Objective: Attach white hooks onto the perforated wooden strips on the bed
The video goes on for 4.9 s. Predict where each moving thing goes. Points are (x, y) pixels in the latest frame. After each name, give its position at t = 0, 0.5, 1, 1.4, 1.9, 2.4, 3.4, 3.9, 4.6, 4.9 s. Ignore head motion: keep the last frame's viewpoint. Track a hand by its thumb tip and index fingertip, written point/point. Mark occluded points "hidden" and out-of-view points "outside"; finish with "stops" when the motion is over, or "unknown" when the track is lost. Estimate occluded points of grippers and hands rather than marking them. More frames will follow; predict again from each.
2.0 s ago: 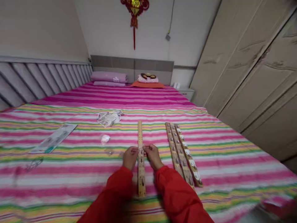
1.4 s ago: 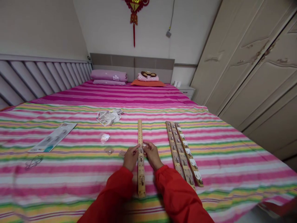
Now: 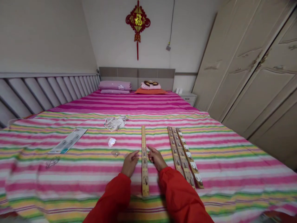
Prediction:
clear adhesive hook: (127, 155) (127, 157) (130, 153) (136, 150) (140, 151) (142, 148) (141, 149) (142, 148) stops
left hand: (138, 155)/(138, 150) (127, 157)/(124, 153) (129, 155)/(126, 154) (134, 152)/(131, 151) (139, 151)/(136, 148) (142, 149)/(141, 148) (139, 146)/(139, 146) (139, 146)/(138, 147) (141, 148)/(139, 148) (139, 151)/(141, 149)
right hand: (149, 154)/(147, 145) (151, 154)/(149, 148) (153, 153)/(151, 148) (146, 149)/(142, 147) (142, 152)/(141, 149) (140, 150)/(141, 146) (145, 146)/(145, 148) (145, 146)/(145, 145) stops

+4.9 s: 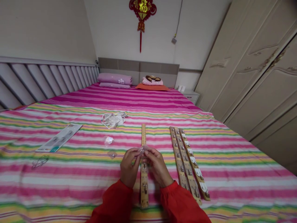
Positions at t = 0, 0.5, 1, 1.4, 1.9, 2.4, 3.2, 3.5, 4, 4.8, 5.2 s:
light perforated wooden strip: (144, 164) (144, 164) (144, 164) (144, 164) (144, 164) (144, 164) (144, 164) (144, 164) (144, 164) (143, 167) (143, 171)
clear adhesive hook: (142, 151) (143, 151) (143, 148) (145, 146) (145, 141) (145, 141) (145, 143) (144, 144) (144, 145) (144, 156) (144, 156)
left hand: (139, 155)/(142, 154) (143, 156)/(142, 152) (142, 151)/(141, 150) (143, 147)/(142, 145) (145, 143)/(142, 141) (143, 144)/(142, 143) (144, 145)/(143, 140) (145, 145)/(145, 141) (144, 146)/(144, 141) (145, 149)/(144, 144) (144, 156)/(142, 150)
right hand: (145, 151)/(144, 147) (147, 149)/(144, 146) (146, 147)/(145, 148) (148, 142)/(147, 144) (146, 141)/(145, 139) (146, 143)/(144, 141) (146, 143)/(145, 138) (146, 144)/(143, 139) (146, 146)/(142, 141) (143, 147)/(140, 145) (143, 155)/(140, 150)

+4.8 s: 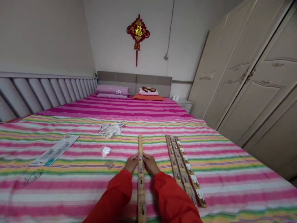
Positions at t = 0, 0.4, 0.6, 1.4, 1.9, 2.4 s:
clear adhesive hook: (110, 165) (110, 165) (110, 165) (115, 161) (135, 159) (141, 150)
left hand: (143, 158)/(142, 153) (141, 165)/(140, 160) (128, 165)/(127, 161) (116, 166)/(114, 165) (135, 165)/(135, 165) (140, 149)/(139, 149)
right hand: (140, 156)/(137, 154) (141, 164)/(138, 160) (142, 163)/(140, 161) (146, 161)/(146, 160) (138, 162)/(138, 160) (143, 150)/(144, 152)

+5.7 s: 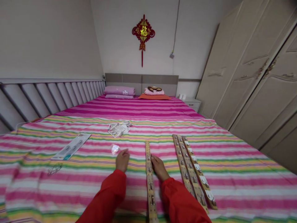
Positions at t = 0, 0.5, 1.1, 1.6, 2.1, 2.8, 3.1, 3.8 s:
clear adhesive hook: (115, 149) (116, 150) (119, 151) (131, 153) (150, 157) (148, 149) stops
left hand: (129, 153)/(128, 150) (117, 151)/(113, 152) (117, 155)/(116, 149) (130, 157)/(131, 155) (144, 161)/(148, 161) (149, 148)/(146, 143) stops
right hand: (151, 156)/(148, 158) (152, 155)/(151, 161) (153, 155)/(151, 161) (156, 155)/(154, 157) (155, 150)/(151, 154) (151, 149)/(152, 146) (151, 148)/(151, 146) (150, 149)/(149, 146)

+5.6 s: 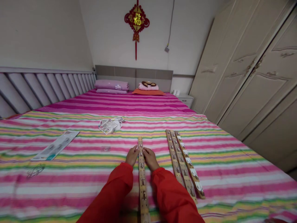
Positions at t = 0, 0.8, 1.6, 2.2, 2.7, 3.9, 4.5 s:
clear adhesive hook: (106, 149) (106, 149) (106, 149) (106, 149) (110, 149) (141, 136) (141, 138)
left hand: (139, 148)/(139, 145) (140, 150)/(140, 146) (144, 158)/(145, 151) (102, 143)/(105, 146) (112, 147)/(109, 148) (141, 137)/(138, 136) (140, 139)/(138, 138)
right hand: (143, 149)/(141, 149) (141, 151)/(139, 150) (141, 159)/(138, 153) (145, 154)/(144, 152) (146, 153)/(145, 152) (143, 138)/(143, 138) (143, 140)/(143, 140)

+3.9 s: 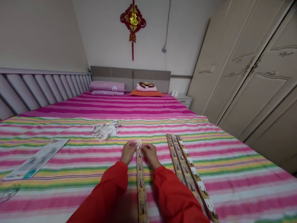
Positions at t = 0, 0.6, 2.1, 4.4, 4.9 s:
light perforated wooden strip: (141, 182) (141, 182) (141, 182) (141, 182) (140, 194)
clear adhesive hook: (139, 144) (139, 146) (138, 149) stops
left hand: (139, 145)/(136, 144) (138, 146)/(136, 145) (139, 149)/(141, 146) (130, 196)/(131, 190) outside/(138, 218)
right hand: (142, 146)/(141, 146) (141, 147)/(141, 148) (139, 149)/(136, 146) outside unknown

